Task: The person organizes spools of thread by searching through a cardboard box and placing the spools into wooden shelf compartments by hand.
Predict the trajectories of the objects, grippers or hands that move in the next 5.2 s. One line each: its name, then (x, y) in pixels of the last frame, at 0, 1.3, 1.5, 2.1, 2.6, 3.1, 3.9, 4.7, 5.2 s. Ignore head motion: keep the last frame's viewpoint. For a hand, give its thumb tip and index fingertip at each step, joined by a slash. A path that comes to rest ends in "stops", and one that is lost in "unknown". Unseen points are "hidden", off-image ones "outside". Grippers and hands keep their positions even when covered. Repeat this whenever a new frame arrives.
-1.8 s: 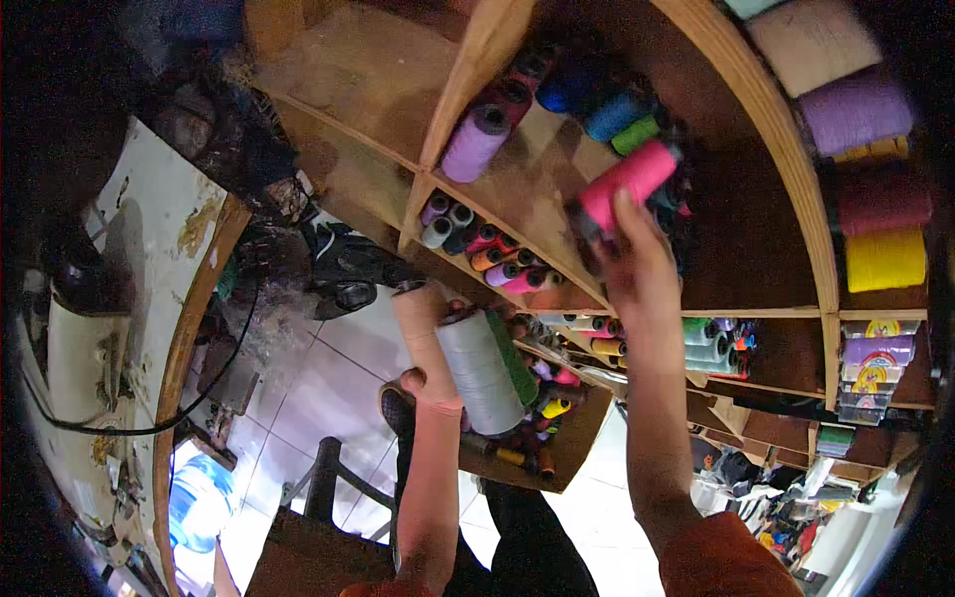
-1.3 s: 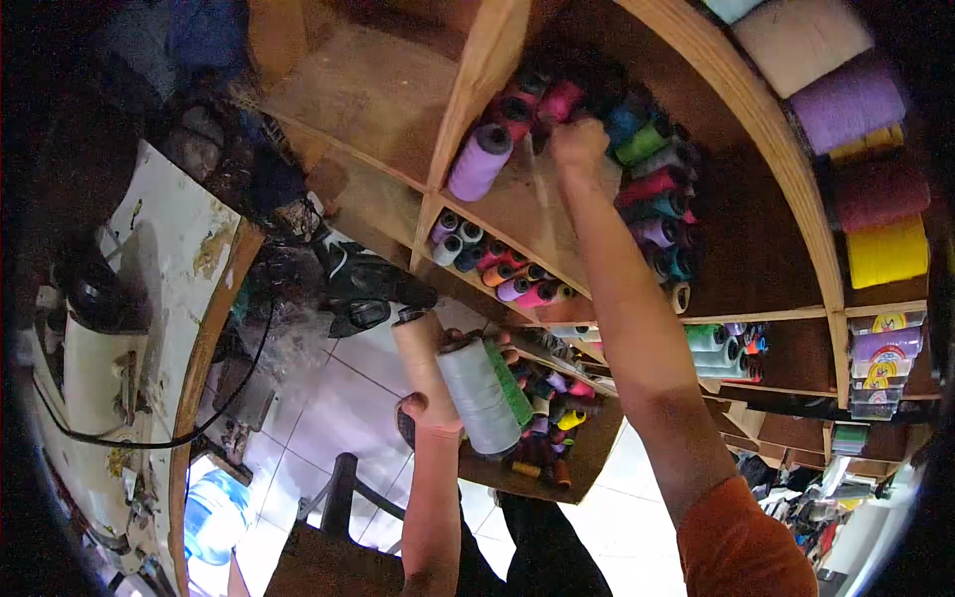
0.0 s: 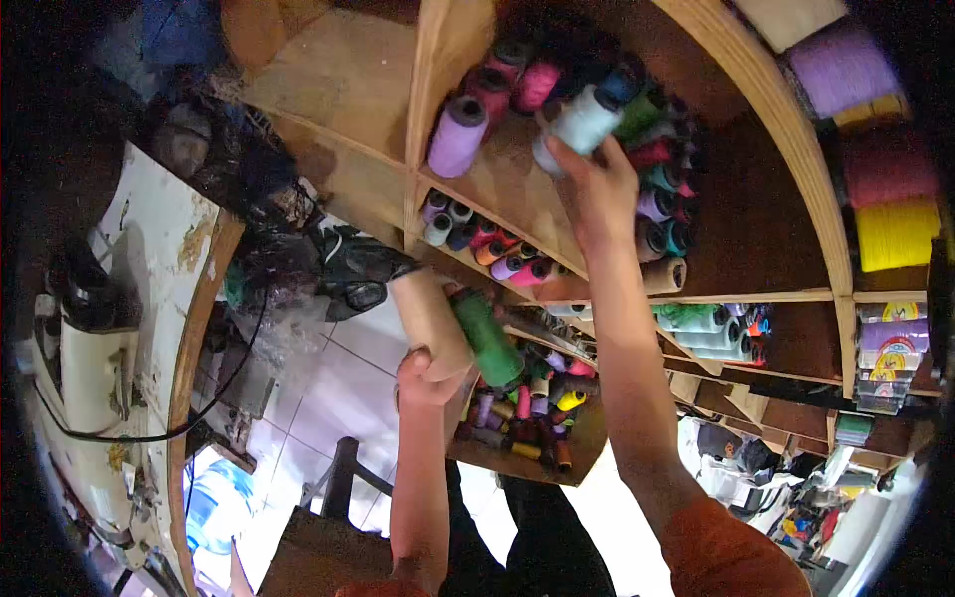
pale blue thread spool: (579, 127) (538, 84) stops
green thread spool: (488, 340) (531, 136) (521, 124) (528, 117) stops
large beige thread spool: (430, 321) (453, 312) (447, 315) (499, 238) (508, 171) hidden hidden hidden hidden
bright yellow thread spool: (571, 400) (571, 400) (571, 400) (571, 400) hidden hidden (574, 393) (575, 431) (592, 452)
dark grey thread spool: hidden hidden hidden hidden hidden hidden hidden (554, 428) (568, 447)
cream thread spool: hidden hidden hidden hidden hidden hidden (536, 380) (543, 413) (550, 445)
pink thread spool: hidden hidden hidden hidden hidden hidden hidden (543, 445) (560, 476)
left hand: (422, 361)/(459, 293) (471, 352)/(453, 290) (471, 354)/(449, 297) (474, 276)/(458, 220) (469, 306)/(439, 258) (500, 399)/(501, 392) (547, 384)/(534, 376) (544, 429)/(541, 423) (549, 460)/(549, 435)
right hand: (552, 146)/(571, 121) (516, 157)/(541, 132) (501, 147)/(534, 126) (498, 287)/(509, 236) (492, 187)/(527, 162) (542, 379)/(540, 373) (563, 390)/(585, 387) (574, 431)/(567, 419) (587, 460)/(584, 438)

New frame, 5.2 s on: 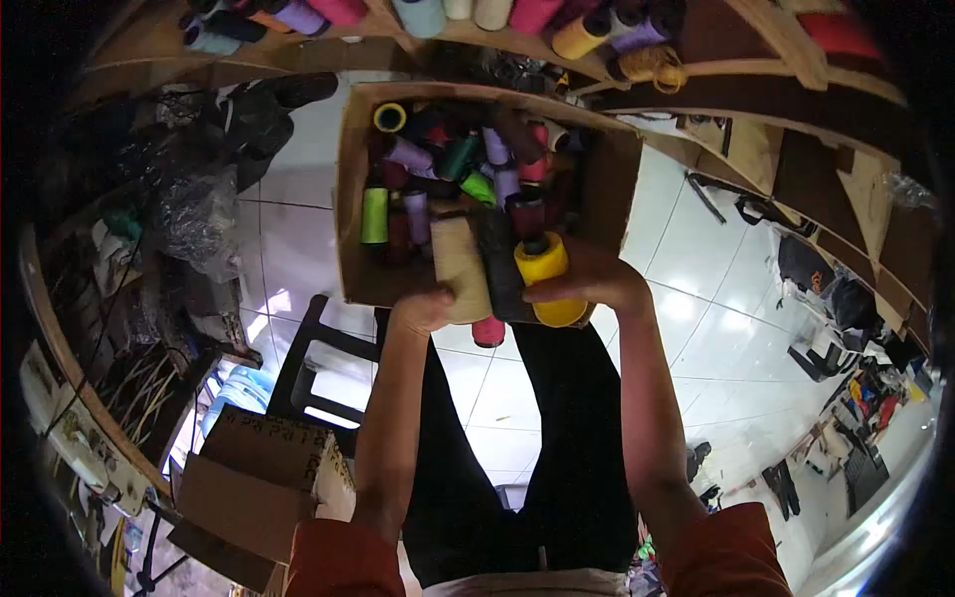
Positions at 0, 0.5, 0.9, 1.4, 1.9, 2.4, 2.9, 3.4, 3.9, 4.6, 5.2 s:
bright yellow thread spool: (549, 279) (392, 271) hidden (72, 175) hidden hidden hidden hidden hidden hidden hidden
dark grey thread spool: (503, 269) (373, 256) (219, 196) (263, 252) (84, 301) (91, 238) (91, 244) (69, 239) hidden hidden hidden
cream thread spool: (460, 269) (347, 282) (231, 228) (283, 261) (151, 305) (133, 283) (131, 291) (115, 280) (43, 277) (42, 296) hidden
pink thread spool: (488, 328) (405, 359) (291, 296) (344, 345) (183, 374) (173, 321) (175, 324) (152, 310) (59, 312) (55, 326) (37, 342)
maroon thread spool: (527, 218) (258, 158) (169, 143) hidden hidden hidden hidden hidden hidden hidden hidden
left hand: (443, 303)/(470, 247) (279, 289)/(330, 231) (162, 243)/(213, 179) (227, 331)/(265, 229) (115, 374)/(121, 243) (91, 306)/(103, 213) (100, 357)/(104, 233) (86, 356)/(89, 220) unknown
right hand: (528, 298)/(530, 249) (298, 378)/(340, 235) unknown

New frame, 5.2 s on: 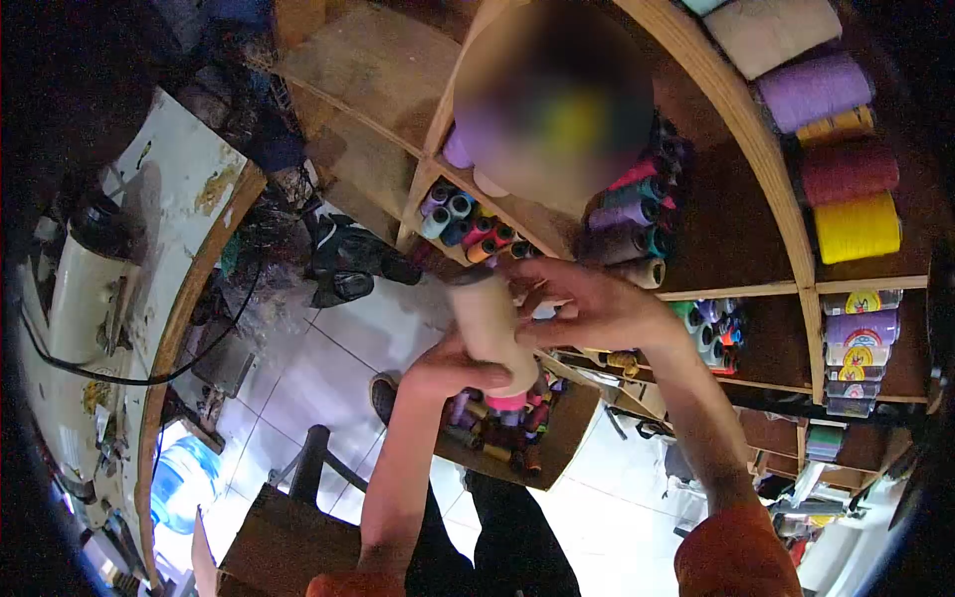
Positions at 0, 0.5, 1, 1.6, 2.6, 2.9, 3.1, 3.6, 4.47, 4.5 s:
cream thread spool: (491, 331) (616, 167) (598, 142) stops
pink thread spool: (506, 398) (507, 369) (489, 379) (573, 264) (614, 172) stops
maroon thread spool: hidden hidden hidden hidden hidden (418, 264) (422, 254) (422, 302) (519, 293) (528, 283)
left hand: (510, 385)/(527, 293) (539, 368)/(521, 288) (511, 375)/(492, 302) (567, 347)/(493, 243) (409, 322)/(402, 312) (406, 278)/(402, 275) (413, 268)/(408, 266) (415, 303)/(408, 294) (512, 330)/(496, 302) (523, 319)/(509, 288)
right hand: (522, 345)/(498, 276) (620, 170)/(632, 144) (597, 145)/(629, 106) (613, 253)/(608, 223) (493, 403)/(498, 402) (506, 383)/(525, 362) (492, 381)/(516, 356) (495, 365)/(515, 343) (549, 431)/(551, 411) (553, 434)/(555, 414)

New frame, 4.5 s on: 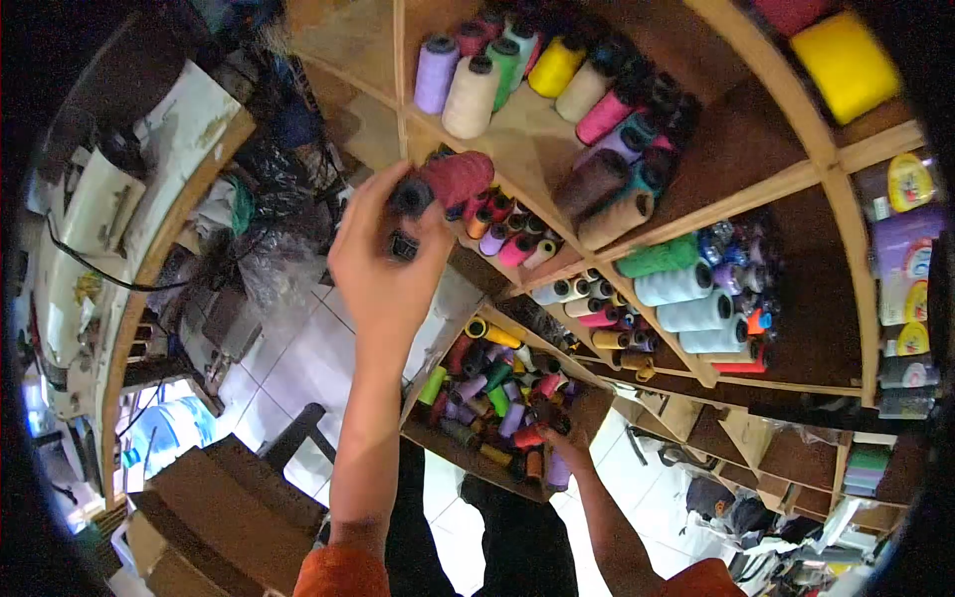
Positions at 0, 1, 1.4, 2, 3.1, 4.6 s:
maroon thread spool: (448, 181) (541, 86) (541, 76) stops
lavender thread spool: (558, 469) (544, 487) (567, 465) (539, 396) (557, 89) hidden
red thread spool: (530, 436) (518, 450) (551, 418) (498, 333) (404, 306) (436, 233)
dark brown thread spool: (551, 419) (537, 429) (565, 377) (428, 284) (373, 314) (406, 266)
left hand: (431, 213)/(406, 167) (564, 46)/(578, 28) (587, 328)/(580, 278) (444, 253)/(453, 262) (401, 311)/(410, 290) (434, 241)/(438, 227)
right hand: (540, 431)/(547, 410) (531, 445)/(545, 423) (578, 418)/(569, 388) (526, 317)/(522, 300) (567, 79)/(583, 59) (448, 289)/(486, 224)

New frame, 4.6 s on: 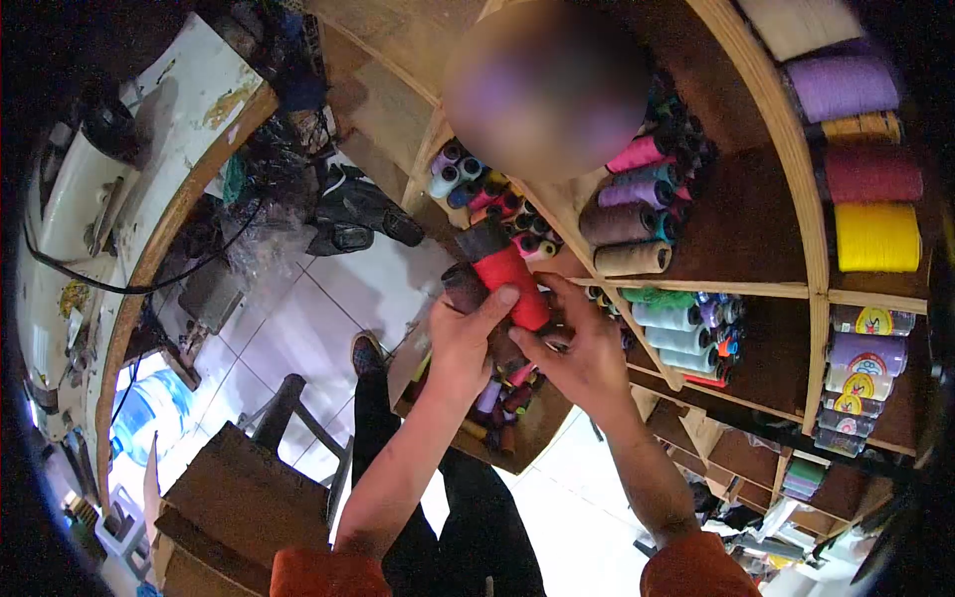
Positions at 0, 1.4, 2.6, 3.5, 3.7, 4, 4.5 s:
red thread spool: (504, 278) (619, 153) stops
dark brown thread spool: (475, 306) (431, 334) (605, 180) hidden hidden hidden hidden
lavender thread spool: hidden hidden hidden (460, 368) (466, 375) (473, 384) (462, 399)
left hand: (510, 292)/(502, 268) (473, 337)/(458, 310) (512, 345)/(446, 261) (466, 380)/(438, 353) (471, 380)/(443, 357) (478, 395)/(456, 376) (473, 399)/(466, 387)
right hand: (517, 335)/(548, 273) (634, 149)/(649, 129) (625, 170)/(635, 152) (494, 430)/(499, 424) (484, 429)/(500, 413) (480, 433)/(498, 415) (485, 439)/(494, 427)

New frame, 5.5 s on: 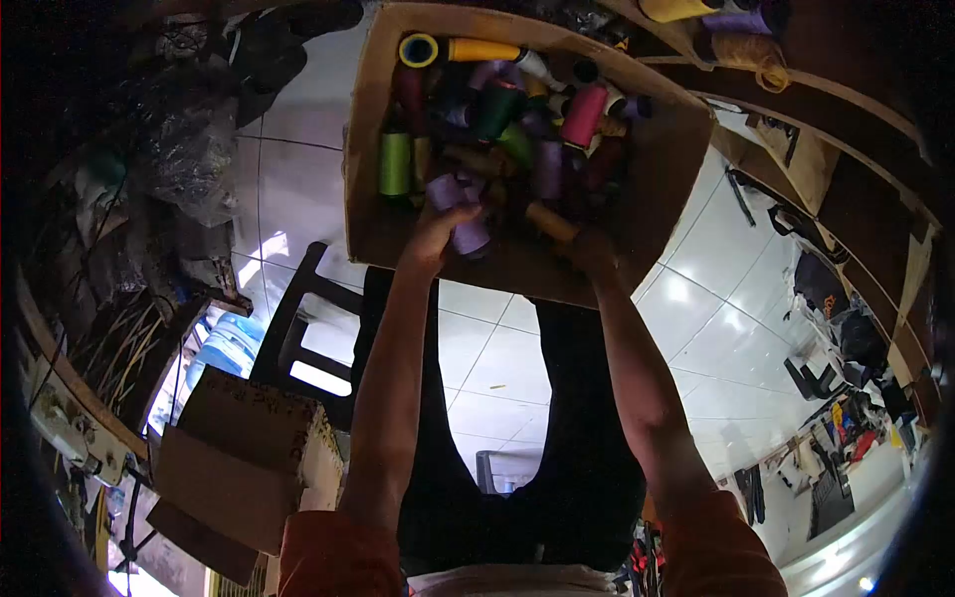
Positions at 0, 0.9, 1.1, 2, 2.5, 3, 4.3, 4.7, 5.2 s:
orange thread spool: hidden (74, 339) hidden (52, 272) hidden hidden hidden hidden hidden
lavender thread spool: (473, 194) hidden hidden hidden hidden (81, 193) hidden hidden hidden

